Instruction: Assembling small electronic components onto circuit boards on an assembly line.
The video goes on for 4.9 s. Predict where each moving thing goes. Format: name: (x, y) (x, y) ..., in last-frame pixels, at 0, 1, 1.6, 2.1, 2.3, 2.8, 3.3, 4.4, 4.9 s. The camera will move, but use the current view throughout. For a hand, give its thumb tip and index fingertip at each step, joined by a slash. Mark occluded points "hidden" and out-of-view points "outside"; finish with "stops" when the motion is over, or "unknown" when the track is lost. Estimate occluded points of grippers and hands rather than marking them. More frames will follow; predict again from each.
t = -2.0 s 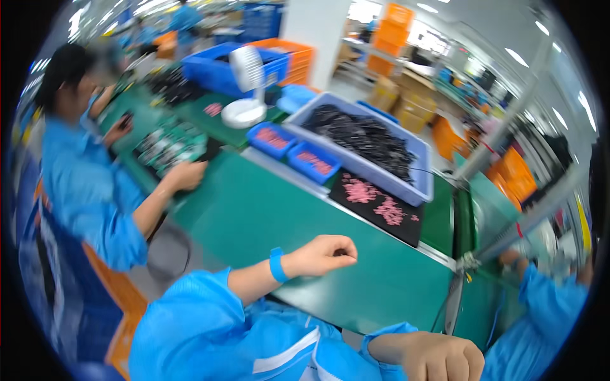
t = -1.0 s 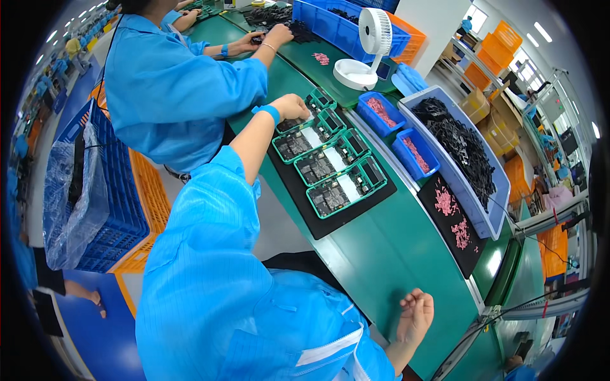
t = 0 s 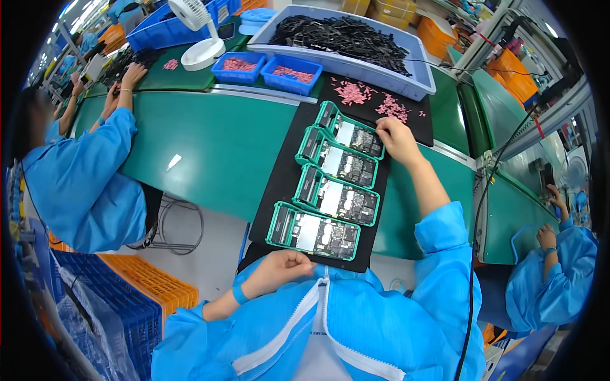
left hand: (309, 268)/(310, 269) (350, 154)/(348, 150) (349, 159)/(346, 158) (347, 169)/(343, 167) (340, 163)/(339, 158) (353, 96)/(352, 92) (362, 111)/(362, 110) stops
right hand: (379, 131)/(381, 131) (375, 146)/(368, 140) (376, 154)/(368, 139) (378, 149)/(369, 136) (395, 128)/(397, 129) (394, 127)/(394, 128) (402, 129)/(401, 126) (395, 130)/(398, 128) (396, 128)/(399, 128)

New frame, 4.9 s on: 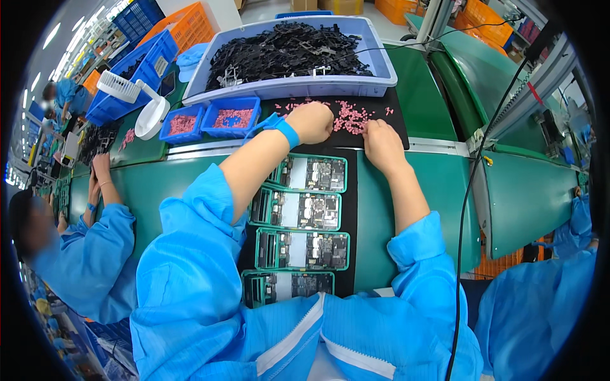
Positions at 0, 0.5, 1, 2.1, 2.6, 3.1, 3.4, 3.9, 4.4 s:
left hand: (324, 132)/(323, 132) (321, 213)/(317, 211) (326, 228)/(324, 225) (303, 228)/(306, 220) (201, 244)/(202, 235) (273, 128)/(273, 124) (297, 129)/(296, 125) (294, 131)/(291, 129) (288, 128)/(282, 126)
right hand: (367, 133)/(370, 132) (360, 191)/(361, 190) (365, 202)/(361, 197) (325, 272)/(327, 271) (330, 284)/(329, 276) (334, 176)/(337, 173) (311, 135)/(316, 132) (319, 128)/(322, 127) (309, 134)/(312, 132)

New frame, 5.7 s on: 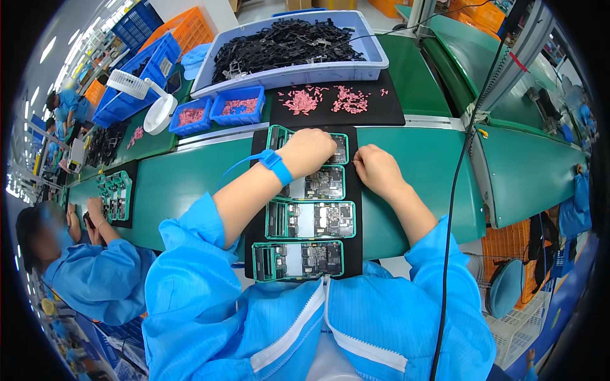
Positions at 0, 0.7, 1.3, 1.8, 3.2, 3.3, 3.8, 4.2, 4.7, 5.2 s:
black tray of four green phone housings: (305, 202) (305, 202) (305, 202) (305, 202) (473, 181) (469, 177) (482, 180) stops
left hand: (321, 156)/(324, 154) (301, 142)/(311, 136) (239, 157)/(241, 152) (235, 155)/(237, 150) (240, 153)/(241, 147) (243, 152)/(244, 146) (331, 107)/(330, 105) (332, 110)/(329, 110) (315, 170)/(314, 171) (308, 173)/(305, 173)
right hand: (358, 161)/(361, 161) (334, 186)/(335, 184) (340, 188)/(337, 186) (360, 139)/(368, 132) (524, 202)/(526, 205) (523, 202)/(529, 207) (422, 195)/(426, 181) (363, 129)/(361, 124) (348, 112)/(347, 112) (333, 131)/(336, 130)

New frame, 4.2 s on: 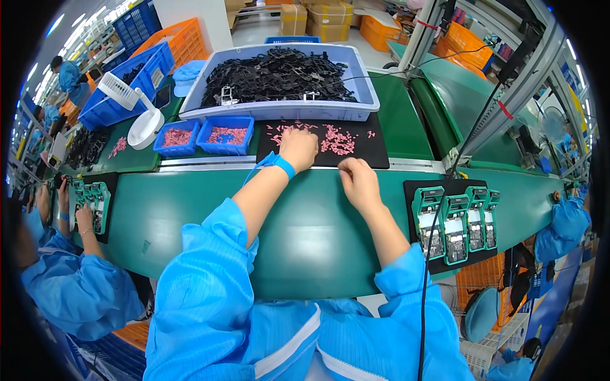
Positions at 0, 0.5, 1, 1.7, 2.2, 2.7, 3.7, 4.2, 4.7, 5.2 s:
left hand: (313, 150)/(311, 150) (293, 209)/(291, 210) (285, 212)/(283, 212) (274, 206)/(272, 206) (271, 204)/(270, 203) (273, 206)/(270, 205) (283, 214)/(280, 213) (287, 216)/(285, 215) stops
right hand: (343, 173)/(341, 167) (329, 153)/(327, 153) (313, 171)/(315, 170) (305, 196)/(308, 190) (302, 195)/(305, 188) (303, 191)/(305, 190) (319, 202)/(317, 193) (385, 180)/(386, 173) (497, 160)/(498, 155) (494, 181)/(494, 177)

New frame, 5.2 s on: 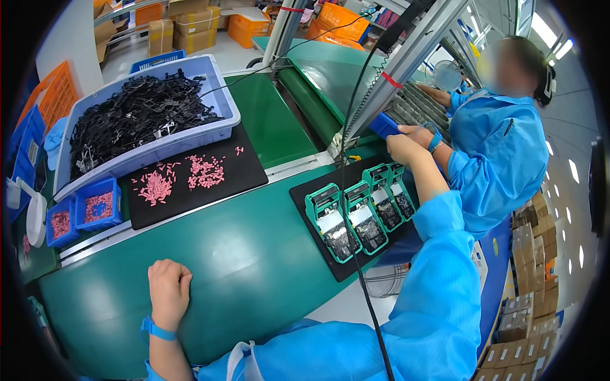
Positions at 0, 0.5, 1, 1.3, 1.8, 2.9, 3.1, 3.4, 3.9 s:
black tray of four green phone housings: hidden hidden hidden hidden hidden (89, 311) (90, 307) (106, 306) (153, 330)
left hand: (187, 276)/(184, 279) (186, 274)/(183, 276) (186, 271)/(183, 273) (186, 268)/(183, 270) (185, 268)/(182, 270) (57, 323)/(58, 321) (58, 316)/(58, 314) (71, 329)/(72, 327) (141, 379)/(140, 371)
right hand: (392, 153)/(392, 149) (426, 195)/(428, 194) (412, 215)/(412, 210) (390, 240)/(391, 237) (286, 300)/(287, 297) (241, 283)/(243, 280) (241, 285)/(242, 280) (204, 302)/(205, 298) (179, 251)/(181, 247)

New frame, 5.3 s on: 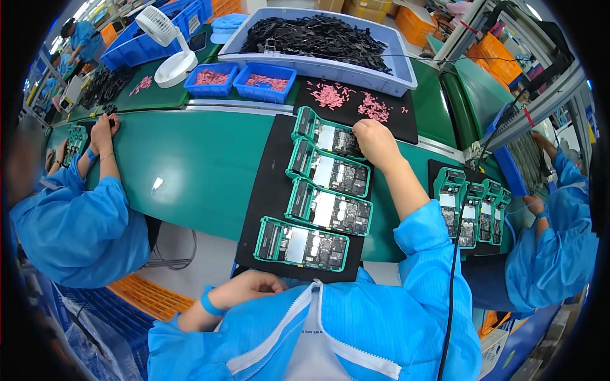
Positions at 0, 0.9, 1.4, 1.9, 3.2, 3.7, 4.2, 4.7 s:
left hand: (279, 298)/(283, 297) (347, 165)/(347, 161) (348, 164)/(343, 164) (341, 170)/(341, 168) (349, 110)/(346, 108) (345, 108)/(342, 107) (349, 129)/(347, 128) (347, 191)/(344, 187)

